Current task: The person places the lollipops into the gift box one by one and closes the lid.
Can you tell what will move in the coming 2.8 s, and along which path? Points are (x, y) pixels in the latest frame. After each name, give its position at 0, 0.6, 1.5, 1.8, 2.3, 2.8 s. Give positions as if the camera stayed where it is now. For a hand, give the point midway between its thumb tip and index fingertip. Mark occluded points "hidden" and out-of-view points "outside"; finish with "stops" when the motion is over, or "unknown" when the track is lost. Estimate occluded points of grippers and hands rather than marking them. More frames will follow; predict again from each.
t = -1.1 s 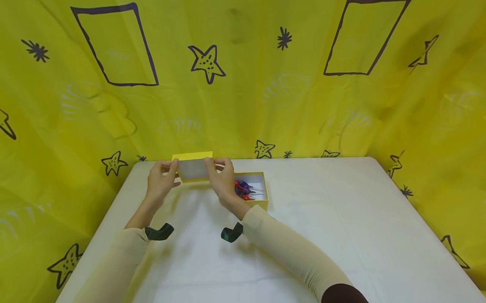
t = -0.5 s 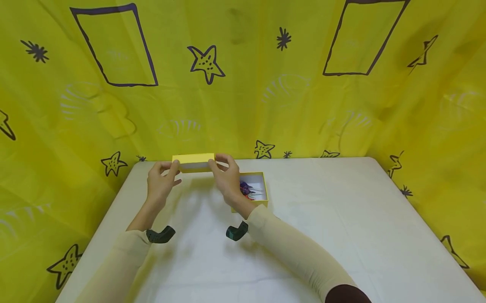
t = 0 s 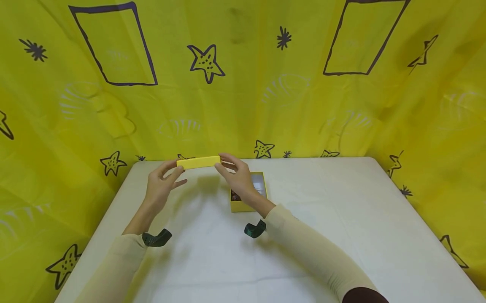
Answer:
yellow gift box lid: (199, 162) (216, 166) (248, 178) (248, 181) (248, 184) (249, 187)
left hand: (185, 165) (201, 173) (233, 186) (234, 187) (234, 190) (235, 193)
right hand: (220, 160) (238, 167) (271, 181) (270, 185) (270, 189) (270, 193)

